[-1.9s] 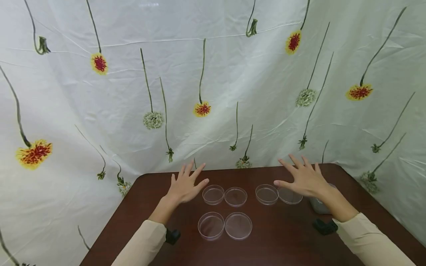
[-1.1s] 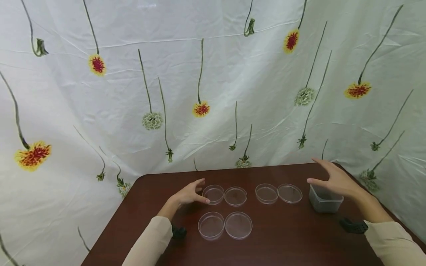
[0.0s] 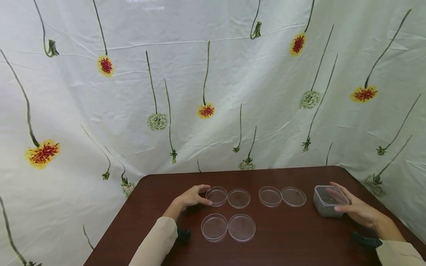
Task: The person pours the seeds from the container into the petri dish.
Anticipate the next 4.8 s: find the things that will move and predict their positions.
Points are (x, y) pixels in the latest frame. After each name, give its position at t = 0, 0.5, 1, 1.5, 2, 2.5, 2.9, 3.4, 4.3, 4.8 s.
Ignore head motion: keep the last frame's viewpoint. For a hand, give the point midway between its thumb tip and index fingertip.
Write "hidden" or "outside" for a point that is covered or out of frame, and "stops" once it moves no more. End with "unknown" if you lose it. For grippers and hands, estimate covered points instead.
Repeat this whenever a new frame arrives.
clear plastic seed container: (331, 201) (331, 200) (328, 191) (311, 181) (297, 177) (281, 173) (267, 172) (251, 171) (234, 174) (228, 175)
right hand: (322, 192) (320, 193) (317, 185) (302, 176) (289, 171) (273, 167) (259, 165) (242, 165) (227, 169) (221, 172)

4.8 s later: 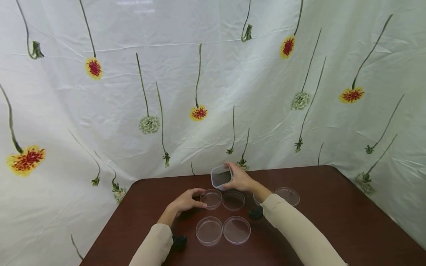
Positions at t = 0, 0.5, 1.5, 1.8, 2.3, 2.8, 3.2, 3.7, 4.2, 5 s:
clear plastic seed container: (222, 177) (219, 179) (216, 182) (215, 182) (213, 184) stops
right hand: (215, 174) (211, 177) (208, 180) (207, 181) (206, 181) stops

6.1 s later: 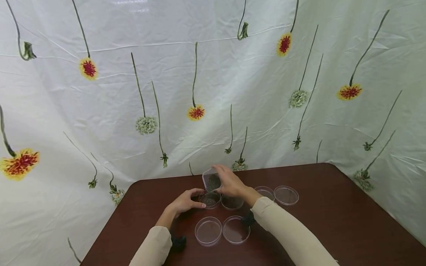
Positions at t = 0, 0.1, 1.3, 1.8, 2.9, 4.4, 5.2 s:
clear plastic seed container: (212, 180) (212, 180) (216, 174) (217, 176) (221, 172) (253, 168) (275, 171)
right hand: (205, 178) (205, 177) (209, 170) (210, 170) (214, 166) (245, 162) (267, 165)

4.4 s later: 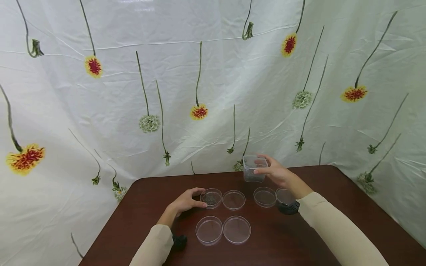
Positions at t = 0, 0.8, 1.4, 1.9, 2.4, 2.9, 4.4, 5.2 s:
clear plastic seed container: (255, 168) (277, 172) (294, 176) (310, 180) (319, 191) stops
right hand: (247, 162) (269, 166) (286, 170) (301, 175) (309, 184) (312, 186) (250, 167) (225, 185)

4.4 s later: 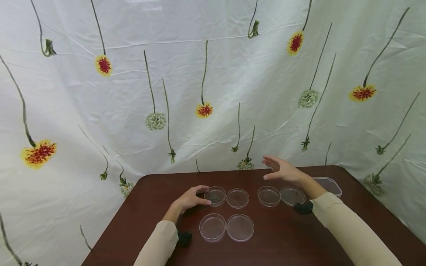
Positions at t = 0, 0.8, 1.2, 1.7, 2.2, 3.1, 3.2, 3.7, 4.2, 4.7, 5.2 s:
clear petri dish lid: (238, 198) (238, 198) (238, 198) (236, 197) (235, 193) (228, 184) (227, 183) (223, 182) (218, 186) (215, 191) (214, 193)
right hand: (255, 165) (229, 184) (227, 194) (229, 197) (228, 191) (217, 180) (216, 179) (212, 181) (209, 185) (207, 189) (206, 191)

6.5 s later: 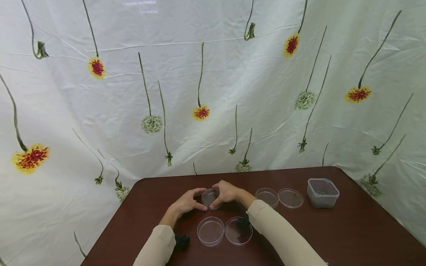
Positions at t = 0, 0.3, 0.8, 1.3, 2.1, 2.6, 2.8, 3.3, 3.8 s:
left hand: (199, 199) (199, 199) (199, 199) (198, 197) (195, 193) (194, 204) (194, 214) (194, 232) (196, 232)
right hand: (203, 196) (203, 196) (202, 196) (204, 193) (213, 182) (227, 175) (234, 173) (250, 170) (265, 168)

